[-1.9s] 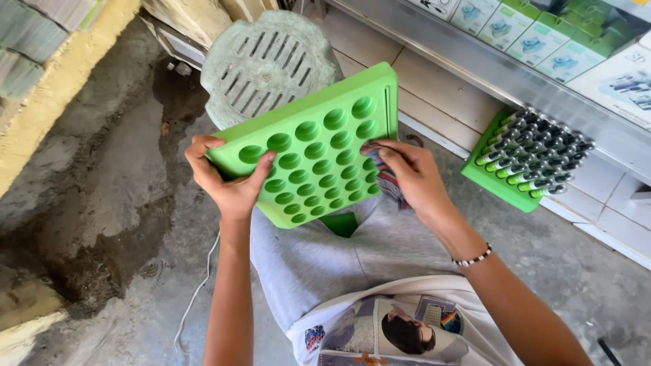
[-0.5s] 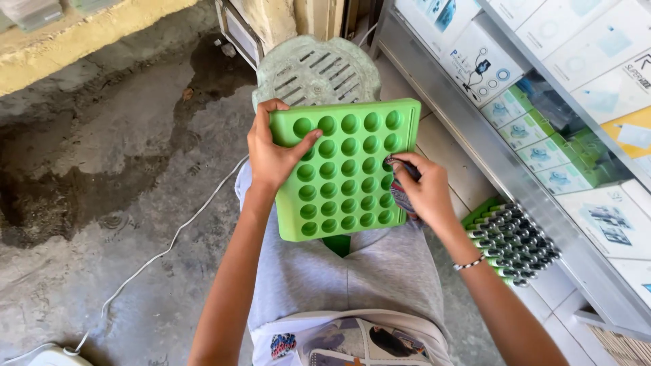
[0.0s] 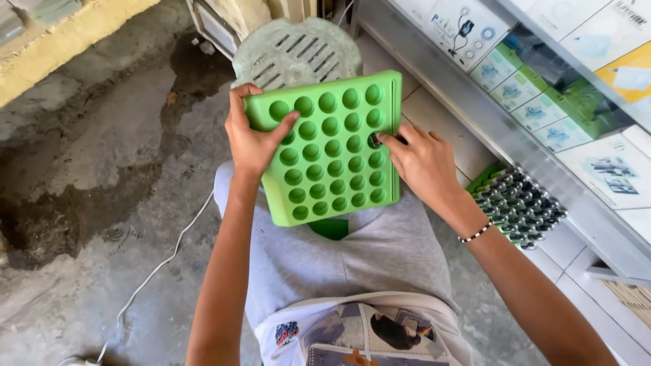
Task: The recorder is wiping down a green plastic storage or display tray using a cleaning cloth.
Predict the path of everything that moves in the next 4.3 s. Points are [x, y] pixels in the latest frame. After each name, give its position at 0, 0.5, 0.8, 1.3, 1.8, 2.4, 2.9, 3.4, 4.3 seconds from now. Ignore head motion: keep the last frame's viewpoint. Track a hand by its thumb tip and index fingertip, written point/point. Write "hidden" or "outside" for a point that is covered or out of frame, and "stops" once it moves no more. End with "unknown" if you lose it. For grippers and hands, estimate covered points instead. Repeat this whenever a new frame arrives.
striped cleaning cloth: [378, 140] [382, 161] [375, 143] [372, 138] [394, 171] [382, 157] [384, 146] [407, 174] [388, 151]
left hand: [298, 115]/[257, 91] [296, 117]/[255, 97] [296, 118]/[254, 95] [292, 119]/[252, 96] [300, 118]/[257, 95] [294, 121]/[251, 97] [277, 117]/[249, 100] [274, 117]/[245, 98] [272, 131]/[242, 117]
right hand: [393, 144]/[384, 141] [376, 140]/[365, 137] [378, 157]/[371, 148] [369, 138]/[369, 141] [395, 149]/[377, 147] [381, 159]/[379, 152] [397, 149]/[386, 146] [407, 143]/[391, 140] [387, 152]/[381, 149]

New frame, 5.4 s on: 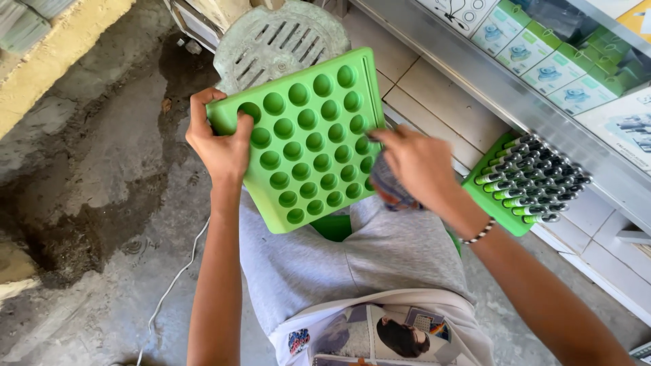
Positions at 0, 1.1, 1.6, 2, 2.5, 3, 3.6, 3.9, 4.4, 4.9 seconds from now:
striped cleaning cloth: [390, 183] [397, 175] [417, 171] [388, 143] [366, 135] [363, 133] [366, 138] [385, 174] [365, 150] [376, 134]
left hand: [242, 116]/[221, 97] [245, 119]/[230, 103] [239, 124]/[219, 108] [236, 124]/[218, 110] [242, 128]/[227, 110] [243, 129]/[227, 109] [246, 124]/[231, 104] [245, 116]/[233, 99] [243, 120]/[233, 100] [251, 112]/[238, 91]
right hand: [390, 146]/[374, 131] [381, 152]/[364, 138] [353, 132]/[355, 129] [379, 134]/[379, 140] [370, 153]/[362, 131] [366, 152]/[357, 135] [361, 152]/[360, 133] [380, 157]/[373, 147] [382, 165]/[365, 147] [390, 147]/[374, 131]

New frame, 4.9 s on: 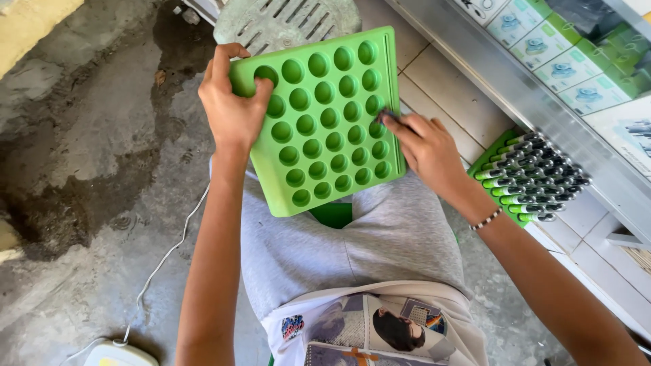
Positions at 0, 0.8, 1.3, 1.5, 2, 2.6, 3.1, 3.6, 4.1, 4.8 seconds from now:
striped cleaning cloth: [387, 118] [396, 134] [406, 132] [418, 129] [381, 137] [378, 143] [374, 132] [374, 131] [374, 130] [428, 124]
left hand: [257, 83]/[246, 58] [257, 87]/[245, 61] [259, 89]/[247, 63] [255, 88]/[243, 61] [254, 88]/[240, 60] [263, 91]/[243, 62] [264, 90]/[246, 61] [261, 90]/[246, 60] [253, 90]/[241, 70] [253, 74]/[245, 49]
right hand: [400, 133]/[385, 115] [390, 135]/[388, 124] [410, 137]/[405, 130] [424, 126]/[418, 124] [386, 147]/[379, 136] [378, 143]/[366, 130] [380, 131]/[377, 131] [369, 131]/[376, 133] [373, 137]/[376, 118] [424, 129]/[430, 111]

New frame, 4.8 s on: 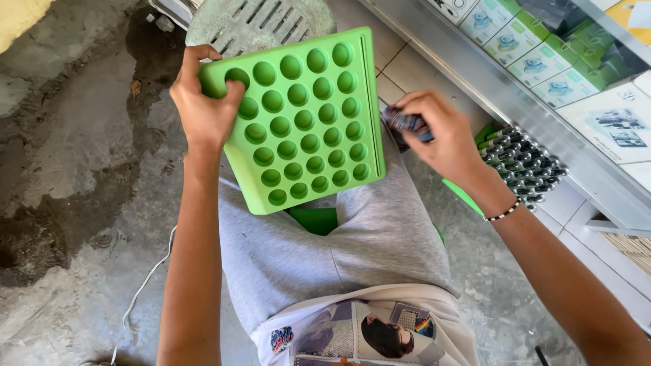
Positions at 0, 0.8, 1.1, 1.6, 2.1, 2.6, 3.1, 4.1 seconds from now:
green plastic tray with round holes: [298, 121] [308, 129] [311, 128] [311, 126] [316, 133] [294, 134] stops
striped cleaning cloth: [406, 125] [361, 142] [366, 140] [386, 139] [369, 147] [380, 152] [403, 166] [402, 166]
left hand: [228, 84]/[218, 59] [248, 87]/[233, 60] [253, 87]/[239, 62] [253, 78]/[238, 57] [255, 89]/[243, 65] [226, 108]/[214, 90] [232, 108]/[220, 90] [231, 94]/[220, 74]
right hand: [402, 130]/[406, 112] [355, 151]/[366, 149] [370, 143]/[367, 132] [374, 138]/[380, 141] [369, 152]/[370, 146] [370, 156]/[378, 144] [359, 159]/[363, 149] [354, 157]/[355, 153]

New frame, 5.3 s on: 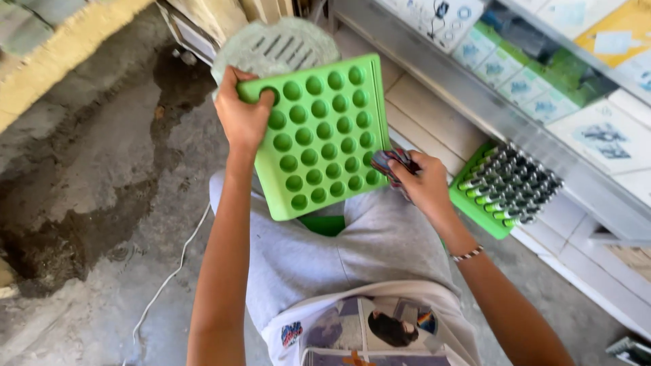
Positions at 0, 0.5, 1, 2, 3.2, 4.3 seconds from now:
striped cleaning cloth: [396, 167] [373, 169] [385, 161] [397, 162] [383, 179] [413, 175]
right hand: [386, 167]/[393, 167] [378, 177]/[364, 162] [375, 158]/[373, 159] [372, 168]/[378, 173] [387, 197]/[378, 188] [402, 176]/[403, 172]

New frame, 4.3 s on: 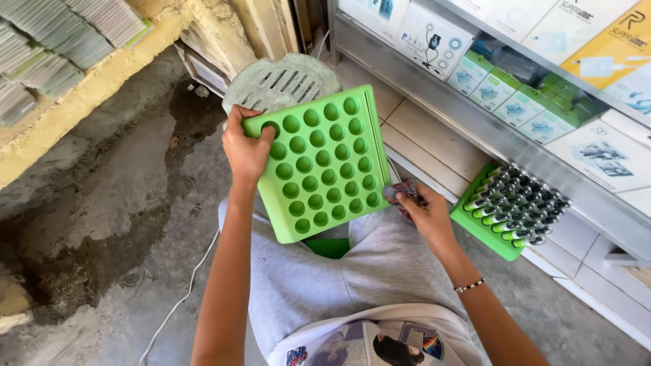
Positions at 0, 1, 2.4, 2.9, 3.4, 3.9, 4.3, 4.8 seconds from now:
green plastic tray with round holes: [319, 161] [321, 162] [324, 163] [332, 162] [331, 169] [325, 165] [324, 166] [329, 172]
striped cleaning cloth: [405, 195] [382, 198] [405, 154] [371, 133] [370, 149] [365, 133] [374, 117] [351, 128]
left hand: [268, 131]/[257, 118] [269, 132]/[259, 119] [272, 139]/[259, 122] [286, 135]/[271, 119] [286, 140]/[272, 122] [277, 146]/[263, 129] [277, 139]/[262, 123] [281, 142]/[268, 126]
right hand: [394, 196]/[396, 193] [381, 192]/[382, 198] [402, 127]/[411, 111] [358, 137]/[364, 126] [366, 150]/[360, 133] [344, 128]/[349, 124] [377, 115]/[371, 119] [351, 128]/[352, 131]

